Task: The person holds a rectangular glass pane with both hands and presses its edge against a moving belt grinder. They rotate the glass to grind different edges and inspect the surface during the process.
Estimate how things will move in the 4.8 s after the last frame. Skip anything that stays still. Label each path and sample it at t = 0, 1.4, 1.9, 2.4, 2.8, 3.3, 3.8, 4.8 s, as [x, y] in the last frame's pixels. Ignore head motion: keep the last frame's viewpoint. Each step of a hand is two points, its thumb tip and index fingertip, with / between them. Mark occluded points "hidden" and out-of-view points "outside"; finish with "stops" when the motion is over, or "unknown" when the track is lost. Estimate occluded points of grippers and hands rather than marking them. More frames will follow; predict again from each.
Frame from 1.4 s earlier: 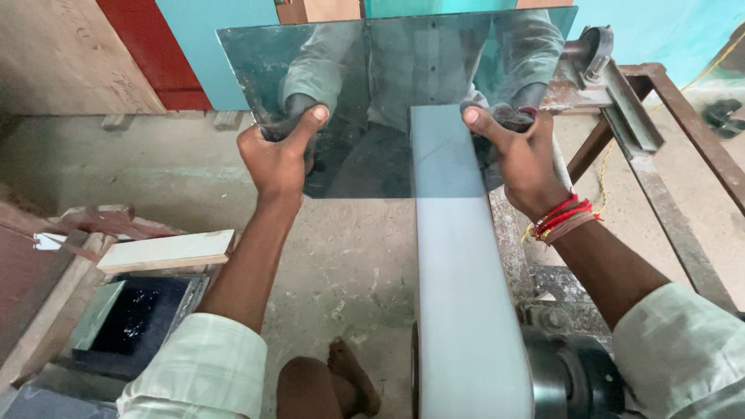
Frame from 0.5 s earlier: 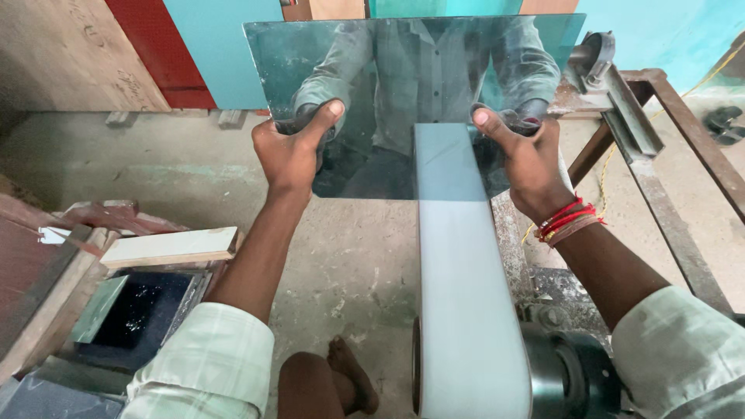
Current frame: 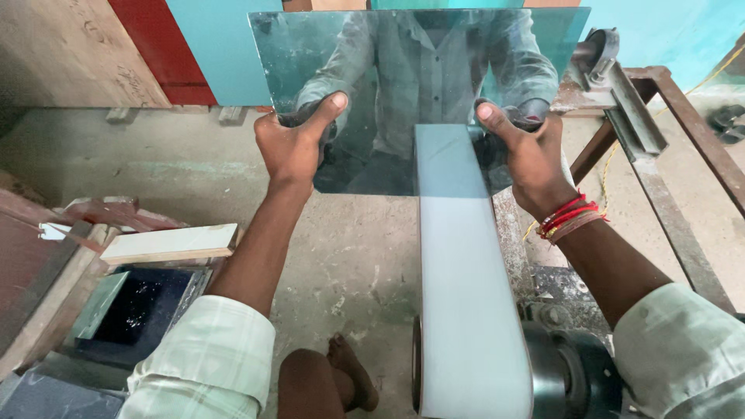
tinted glass pane: [417, 108] [403, 111] [404, 112] [397, 110] [399, 111] [397, 115] [430, 114] [496, 113]
left hand: [339, 96]/[317, 94] [331, 103]/[314, 102] [325, 105]/[309, 126] [319, 106]/[307, 120] [323, 105]/[312, 108] [327, 110]/[316, 111] [357, 109]/[346, 108] [424, 107]/[383, 106]
right hand: [483, 112]/[490, 106] [471, 112]/[485, 112] [474, 115]/[485, 117] [469, 114]/[482, 95] [468, 111]/[476, 112] [469, 112]/[472, 109] [503, 111]/[503, 101] [575, 114]/[573, 106]

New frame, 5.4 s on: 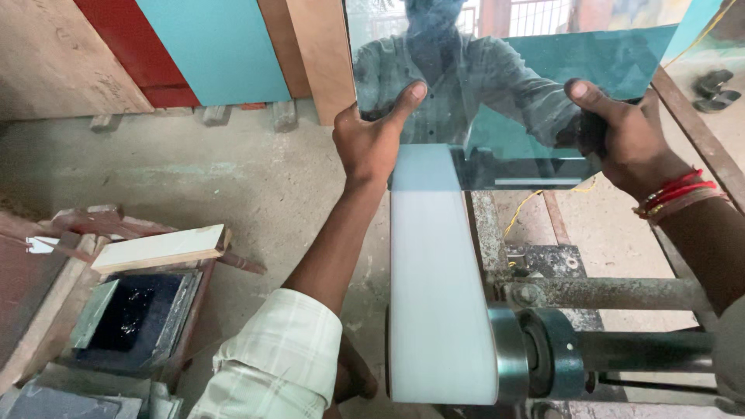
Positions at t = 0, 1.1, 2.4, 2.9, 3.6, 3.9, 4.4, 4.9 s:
tinted glass pane: [501, 91] [503, 96] [382, 108] [378, 107] [382, 107] [379, 106] [380, 107] [390, 110]
left hand: [422, 92]/[391, 95] [417, 97]/[404, 108] [299, 106]/[289, 110] [297, 103]/[287, 127] [299, 100]/[287, 126] [296, 103]/[282, 130] [298, 102]/[284, 126] [306, 105]/[297, 128]
right hand: [574, 89]/[573, 88] [581, 93]/[584, 70] [457, 106]/[473, 108] [455, 104]/[473, 103] [459, 105]/[473, 96] [456, 106]/[470, 102] [457, 106]/[470, 101] [467, 105]/[478, 107]

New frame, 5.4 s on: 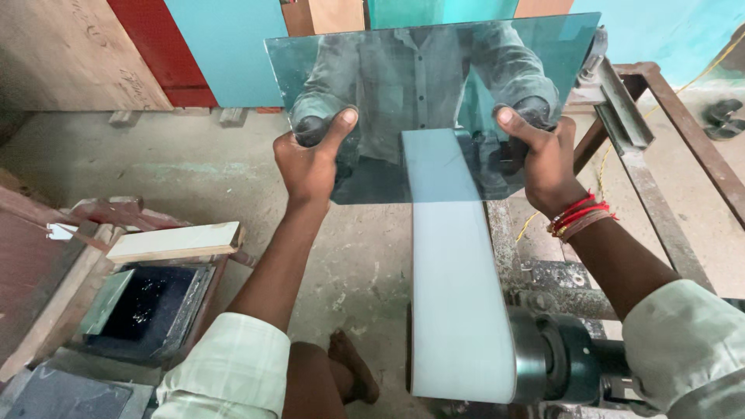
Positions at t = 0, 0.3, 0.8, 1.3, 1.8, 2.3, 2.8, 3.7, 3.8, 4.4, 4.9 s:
tinted glass pane: [428, 120] [450, 119] [493, 120] [533, 121] [508, 114] [437, 119] [377, 120] [423, 127] [444, 133] [517, 135] [536, 118]
left hand: [350, 114]/[341, 131] [371, 111]/[361, 127] [416, 115]/[402, 127] [450, 113]/[434, 125] [428, 108]/[411, 121] [359, 119]/[349, 118] [306, 125]/[297, 122] [332, 112]/[336, 119] [350, 115]/[355, 119] [424, 114]/[423, 115] [440, 98]/[435, 94]
right hand: [504, 114]/[505, 123] [524, 112]/[523, 107] [569, 113]/[570, 116] [607, 112]/[611, 107] [584, 106]/[585, 120] [509, 108]/[504, 108] [452, 108]/[452, 115] [520, 111]/[520, 139] [531, 114]/[531, 141] [601, 122]/[618, 113] [744, 79]/[644, 111]

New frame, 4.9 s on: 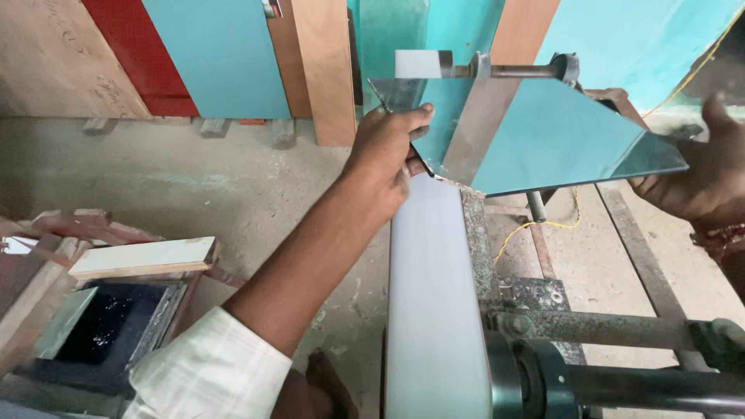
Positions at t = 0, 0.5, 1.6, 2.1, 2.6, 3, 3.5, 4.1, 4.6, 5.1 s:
tinted glass pane: [521, 130] [509, 80] [496, 94] [525, 114] [534, 123] [531, 120] [537, 125] [534, 124] [525, 119] [523, 120]
left hand: [429, 110]/[424, 105] [424, 94]/[415, 85] [425, 105]/[395, 84] [447, 118]/[427, 132] [459, 125]/[435, 114] [456, 122]/[432, 120] [457, 127]/[435, 126] [454, 126]/[425, 132] [446, 122]/[425, 127] [445, 126]/[426, 128]
right hand: [714, 96]/[623, 125] [597, 49]/[581, 55] [613, 140]/[564, 133] [627, 164]/[572, 144] [624, 177]/[578, 152] [619, 171]/[562, 168] [630, 172]/[583, 138] [629, 167]/[580, 143] [618, 166]/[570, 155] [615, 166]/[569, 165]

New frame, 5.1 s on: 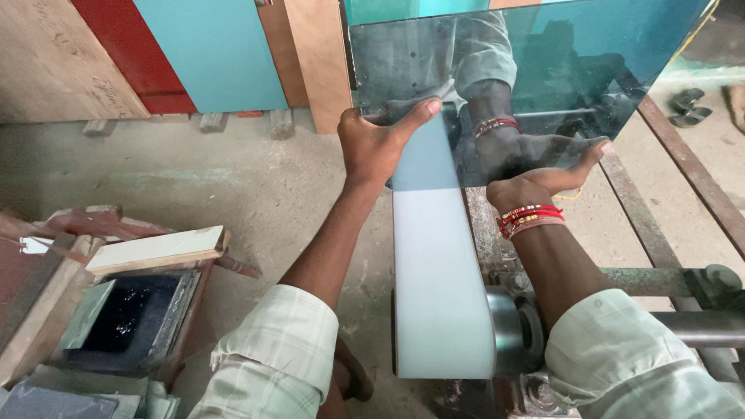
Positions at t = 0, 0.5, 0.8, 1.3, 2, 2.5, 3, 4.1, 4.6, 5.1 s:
tinted glass pane: [512, 99] [512, 99] [511, 99] [511, 98] [512, 96] [512, 95] [518, 90] [502, 75] [495, 66] [483, 63]
left hand: [433, 105]/[415, 110] [433, 105]/[414, 113] [432, 105]/[414, 113] [432, 106]/[412, 118] [433, 104]/[416, 113] [432, 106]/[418, 111] [433, 102]/[418, 103] [418, 97]/[407, 100] [410, 93]/[393, 94] [395, 96]/[387, 97]
right hand: [606, 142]/[560, 145] [606, 143]/[561, 140] [606, 146]/[568, 136] [608, 141]/[558, 141] [609, 142]/[561, 140] [612, 140]/[568, 130] [622, 134]/[578, 124] [644, 103]/[608, 74] [645, 89]/[627, 76] [651, 72]/[650, 46]

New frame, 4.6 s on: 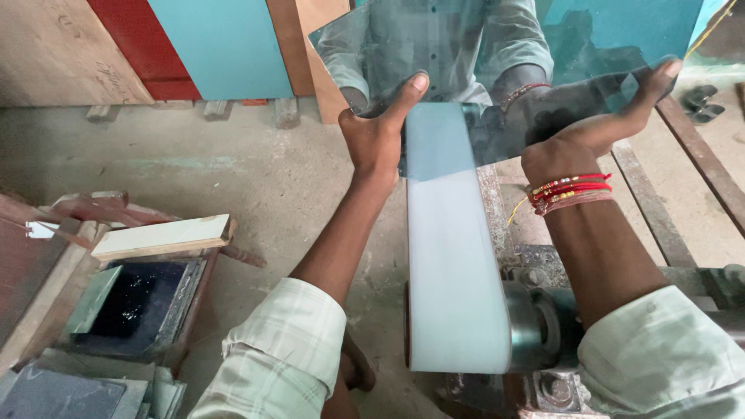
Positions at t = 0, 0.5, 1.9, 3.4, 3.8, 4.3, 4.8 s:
tinted glass pane: [510, 56] [497, 52] [498, 52] [503, 53] [478, 58] stops
left hand: [422, 83]/[403, 84] [406, 86]/[398, 87] [409, 90]/[396, 85] [420, 84]/[414, 86] [381, 97]/[381, 97] [377, 108]/[378, 100] [367, 97]/[369, 94]
right hand: [667, 80]/[647, 67] [675, 62]/[672, 35] [693, 53]/[672, 29] [700, 71]/[696, 42] [676, 27]/outside [692, 26]/outside [677, 47]/[638, 6]

